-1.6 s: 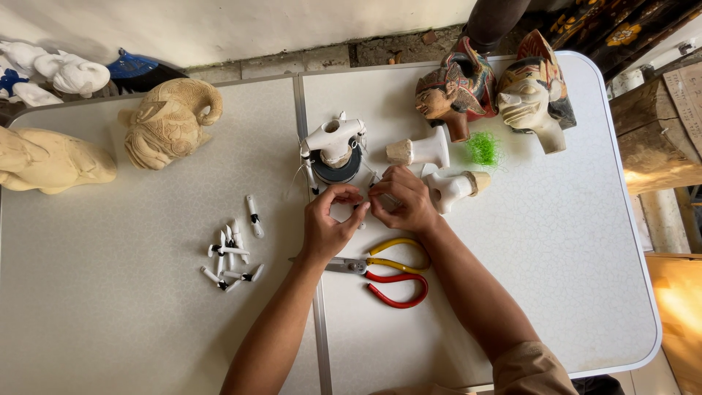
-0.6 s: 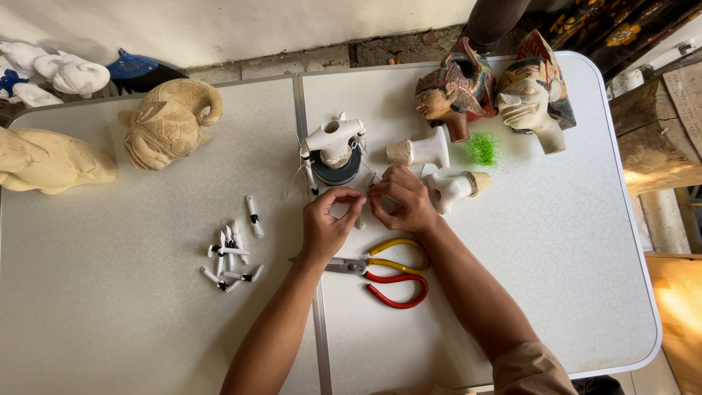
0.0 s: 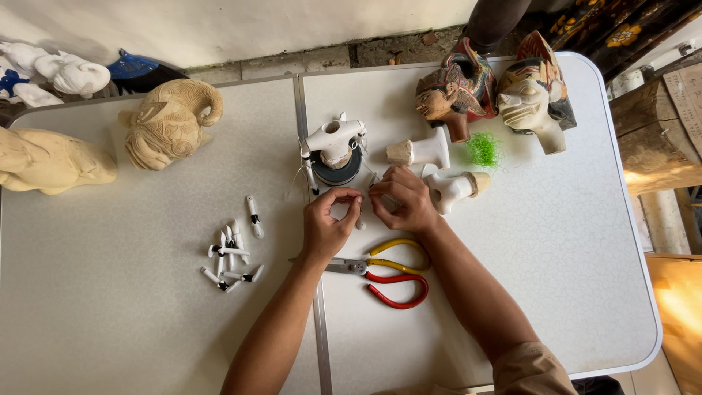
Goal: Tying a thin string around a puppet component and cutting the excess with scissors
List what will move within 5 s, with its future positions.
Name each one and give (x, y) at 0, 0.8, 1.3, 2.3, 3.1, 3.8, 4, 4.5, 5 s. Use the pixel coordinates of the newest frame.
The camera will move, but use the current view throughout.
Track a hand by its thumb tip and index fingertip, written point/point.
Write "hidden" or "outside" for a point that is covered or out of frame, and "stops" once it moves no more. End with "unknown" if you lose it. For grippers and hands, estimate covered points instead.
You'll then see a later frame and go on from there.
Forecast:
white puppet forearm piece with black band: (360, 223) (360, 223) (360, 223) (360, 223) (359, 223) (369, 217) (368, 205) (356, 195) (359, 195)
thin white string: (365, 195) (367, 195) (364, 193) (365, 195) (380, 183) (385, 185) (387, 184) (382, 184) (379, 184)
left hand: (358, 199)/(358, 196) (361, 201)/(359, 199) (359, 198)/(360, 195) (360, 197)/(362, 196) (350, 225)/(375, 217) (365, 218)/(375, 214) (366, 210)/(375, 192) (357, 199)/(349, 183) (360, 200)/(351, 195)
right hand: (371, 194)/(371, 193) (373, 193)/(373, 193) (368, 194)/(365, 193) (366, 196)/(367, 196) (393, 181)/(390, 181) (399, 177)/(397, 177) (395, 179)/(394, 179) (385, 183)/(384, 184) (384, 183)/(384, 184)

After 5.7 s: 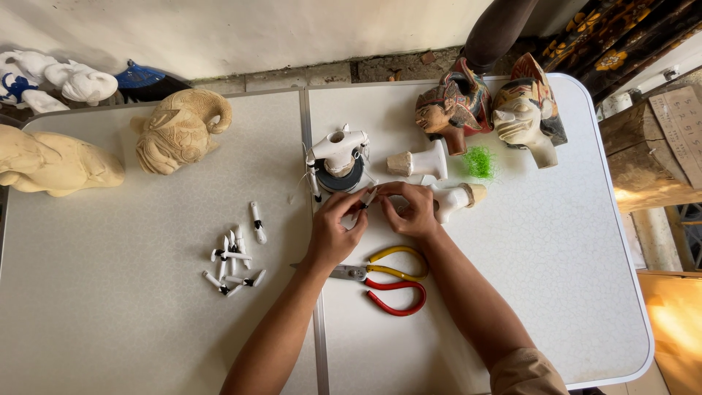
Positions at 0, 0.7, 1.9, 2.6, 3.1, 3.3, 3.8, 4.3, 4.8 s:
right hand: (381, 197)/(378, 192) (379, 191)/(381, 190) (379, 193)/(381, 191) (377, 193)/(381, 191) (378, 192)/(376, 188) (376, 190)/(372, 183) (370, 194)/(370, 182) (371, 202)/(369, 193) (369, 205)/(368, 194)

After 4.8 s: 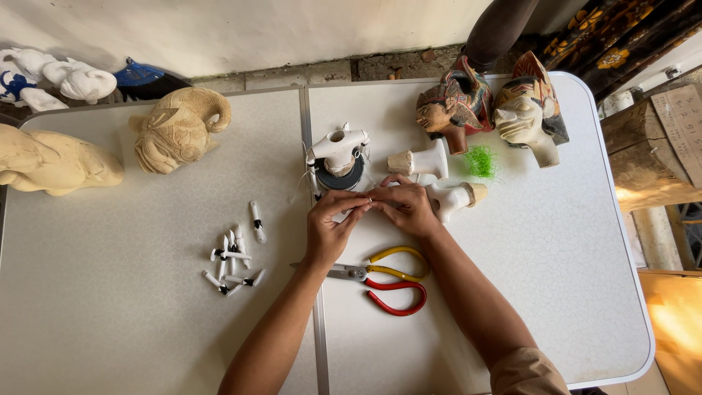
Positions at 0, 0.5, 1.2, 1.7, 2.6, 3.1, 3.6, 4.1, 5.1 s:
thin white string: hidden hidden (361, 200) (346, 199) (370, 200) (360, 204) (361, 203) stops
left hand: (368, 204)/(367, 198) (359, 199)/(360, 200) (352, 199)/(355, 201) (331, 200)/(332, 200) (355, 200)/(361, 206) (348, 208)/(350, 219) (347, 207)/(345, 222) (343, 207)/(343, 223) (355, 199)/(358, 201)

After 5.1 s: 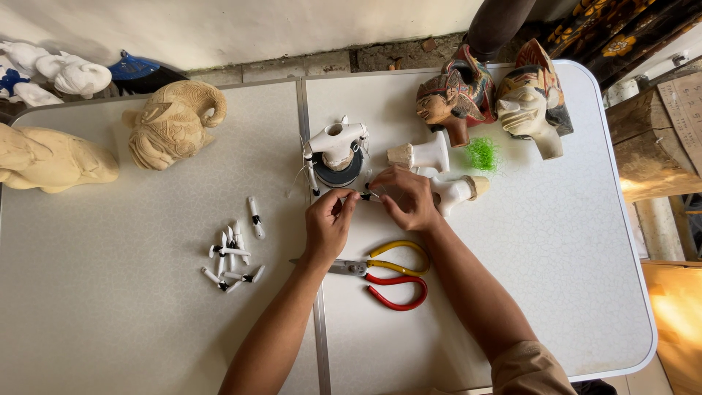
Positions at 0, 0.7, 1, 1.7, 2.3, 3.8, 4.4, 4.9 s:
thin white string: (363, 194) (369, 191) (367, 193) (368, 194) (368, 197) (371, 195) (376, 194) (396, 189)
left hand: (354, 194)/(357, 196) (357, 194)/(359, 195) (358, 194)/(359, 194) (358, 195)/(359, 196) (370, 202)/(363, 195) stops
right hand: (379, 196)/(372, 189) (372, 195)/(375, 196) (367, 197)/(371, 196) (371, 191)/(369, 190) (370, 194)/(368, 194) (375, 185)/(371, 187) (388, 179)/(386, 180) (410, 172)/(411, 176)

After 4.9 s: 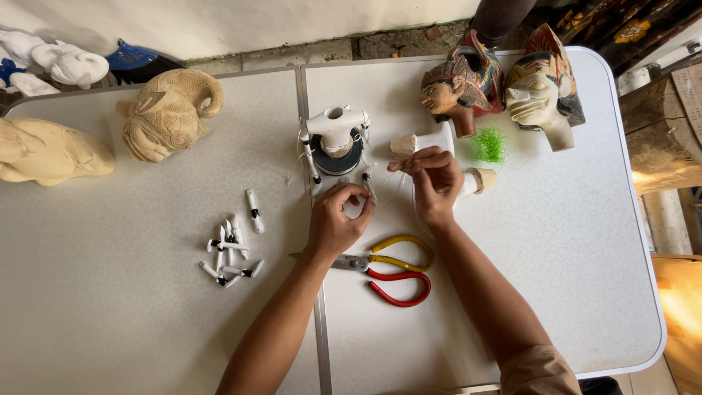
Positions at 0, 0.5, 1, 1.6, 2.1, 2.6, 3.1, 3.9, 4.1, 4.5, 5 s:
thin white string: (399, 183) (394, 192) (384, 199) (376, 191) (371, 189) (372, 191) (374, 189) (370, 187) (371, 191) (374, 190) (374, 185)
right hand: (414, 165)/(415, 169) (436, 164)/(445, 161) (398, 200)/(401, 207) (390, 194)/(384, 193) (374, 188)/(370, 179) (375, 185)/(374, 186) (381, 186)/(374, 181) (368, 204)/(368, 182) (372, 201)/(369, 185) (378, 199)/(376, 185) (380, 188)/(375, 178)

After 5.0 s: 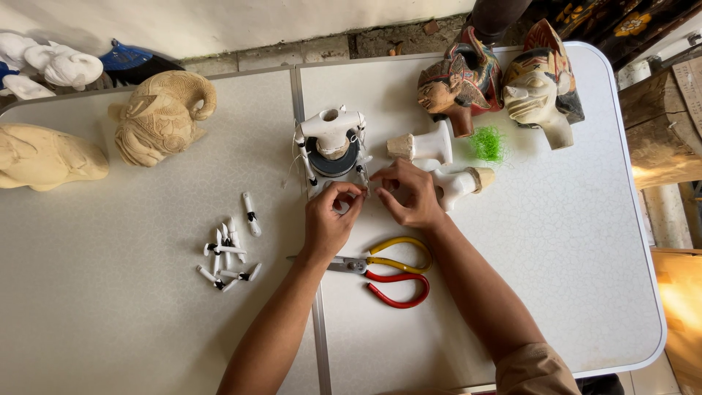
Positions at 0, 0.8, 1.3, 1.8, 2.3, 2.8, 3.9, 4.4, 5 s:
right hand: (376, 189)/(371, 179) (371, 191)/(374, 188) (369, 195)/(370, 193) (363, 201)/(367, 200) (363, 199)/(363, 197) (369, 192)/(368, 190) (363, 196)/(363, 196) (365, 190)/(364, 188) (364, 189)/(366, 185)

